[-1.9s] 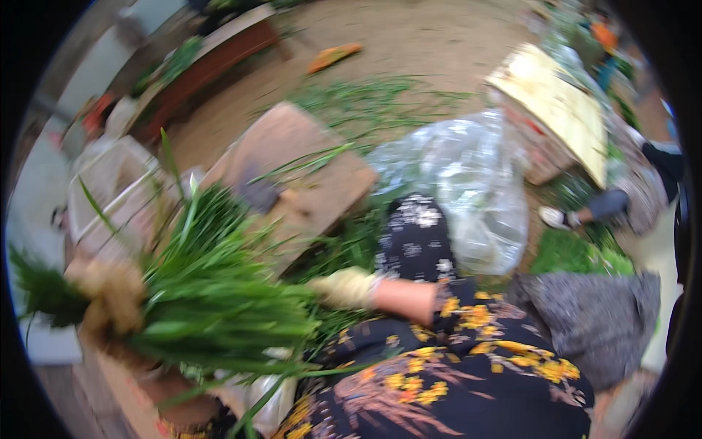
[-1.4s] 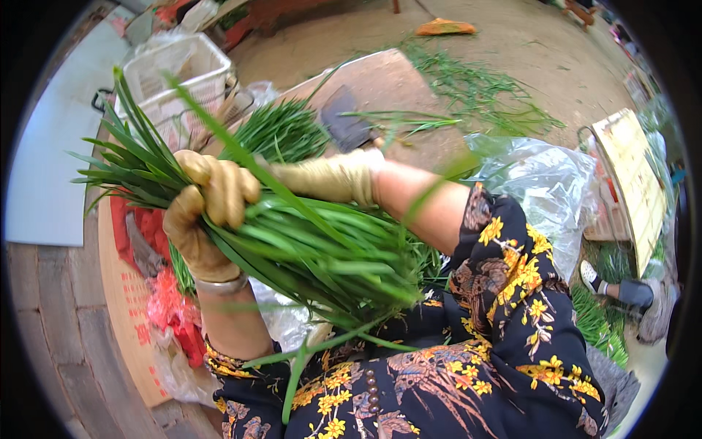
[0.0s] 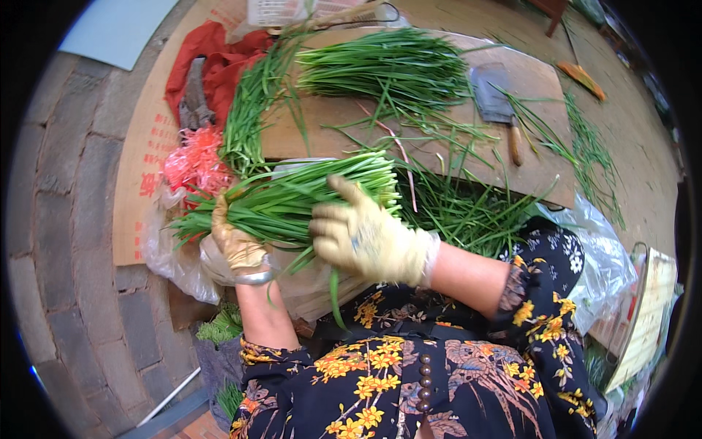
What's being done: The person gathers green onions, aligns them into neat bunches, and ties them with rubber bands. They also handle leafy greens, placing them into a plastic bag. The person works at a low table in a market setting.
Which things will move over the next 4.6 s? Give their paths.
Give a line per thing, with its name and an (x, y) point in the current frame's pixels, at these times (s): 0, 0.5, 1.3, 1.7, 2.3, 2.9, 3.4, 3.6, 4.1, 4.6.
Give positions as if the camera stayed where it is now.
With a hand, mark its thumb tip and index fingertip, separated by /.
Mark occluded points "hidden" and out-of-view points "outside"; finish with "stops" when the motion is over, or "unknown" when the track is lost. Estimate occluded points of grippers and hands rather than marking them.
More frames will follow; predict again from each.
bunch of green onions: (296, 204) (306, 209) (319, 209) (319, 209) (321, 205) (298, 208) (304, 201) (312, 196) (315, 205) (320, 196)
left hand: (215, 197)/(232, 185) (247, 210)/(255, 205) (255, 209)/(267, 202) (252, 207)/(269, 201) (248, 198)/(259, 197) (235, 200)/(249, 188) (252, 211)/(263, 203) (247, 208)/(263, 196) (242, 189)/(254, 185) (239, 187)/(247, 175)
right hand: (340, 260)/(330, 242) (435, 255)/(427, 206) (364, 217)/(358, 187) (362, 223)/(356, 193) (364, 197)/(350, 195) (516, 220)/(504, 210) (356, 222)/(349, 157) (358, 214)/(355, 151) (355, 223)/(360, 168) (389, 186)/(383, 148)

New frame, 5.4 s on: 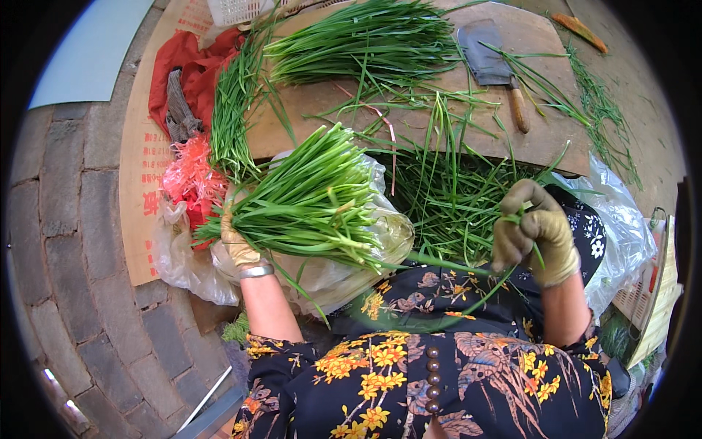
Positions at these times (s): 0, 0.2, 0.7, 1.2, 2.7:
bunch of green onions: (301, 204) (307, 197) (305, 200) (311, 199) (316, 197)
left hand: (228, 206)/(238, 194) (245, 209)/(257, 200) (246, 204)/(254, 192) stops
right hand: (515, 216)/(496, 195) (486, 206)/(478, 161) (368, 218)/(352, 197) (431, 207)/(384, 191) (399, 210)/(407, 205)

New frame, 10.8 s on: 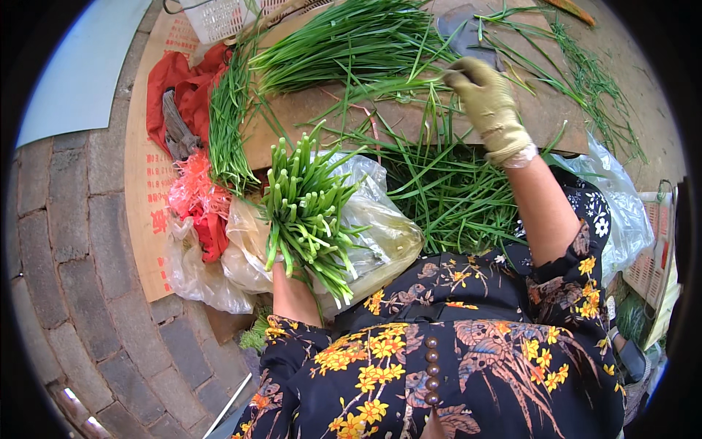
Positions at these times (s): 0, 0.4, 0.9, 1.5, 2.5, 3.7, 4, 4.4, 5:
right hand: (432, 79)/(431, 70) (333, 203)/(334, 209) (472, 124)/(456, 97) (349, 206)/(331, 189) (387, 188)/(381, 189) (385, 193)/(384, 199) (516, 86)/(514, 82) (401, 227)/(413, 216) (413, 202)/(417, 188)

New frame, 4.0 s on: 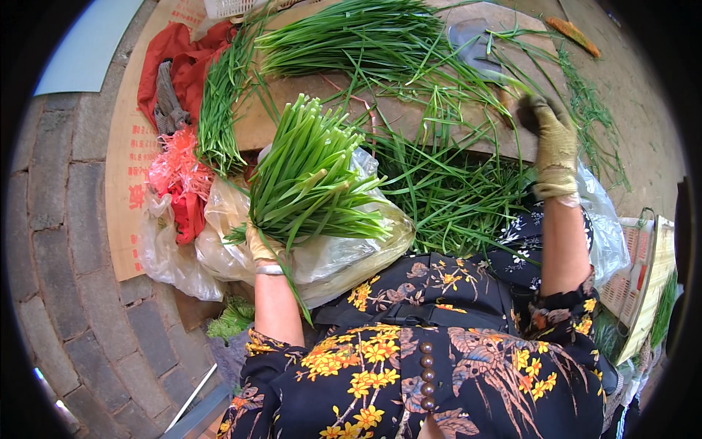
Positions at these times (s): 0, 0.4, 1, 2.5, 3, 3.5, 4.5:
bunch of green onions: (307, 182) (305, 182) (304, 181) (308, 192) (305, 191) (310, 196) (302, 198)
left hand: (251, 207)/(264, 196) (251, 206)/(264, 194) (254, 204)/(269, 190) (248, 201)/(259, 194) (246, 199)/(258, 192) (242, 194)/(254, 188) (244, 203)/(249, 197)
right hand: (519, 100)/(517, 96) (394, 220)/(407, 210) (411, 195)/(415, 182) (460, 144)/(454, 132) (351, 172)/(340, 150) (377, 173)/(375, 159) (421, 120)/(420, 107)

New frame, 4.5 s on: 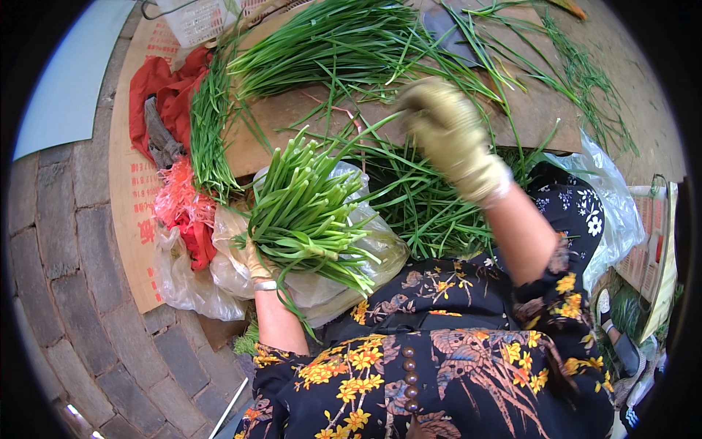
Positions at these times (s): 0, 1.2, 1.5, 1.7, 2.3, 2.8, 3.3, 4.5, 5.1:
left hand: (248, 226)/(253, 219) (263, 220)/(275, 205) (262, 224)/(272, 214) stops
right hand: (402, 126)/(399, 112) (323, 235)/(326, 217) (340, 233)/(323, 210) (335, 233)/(315, 212) (393, 182)/(399, 171) (396, 195)/(375, 167) (485, 107)/(477, 96) (471, 90)/(471, 69) (453, 101)/(451, 77)

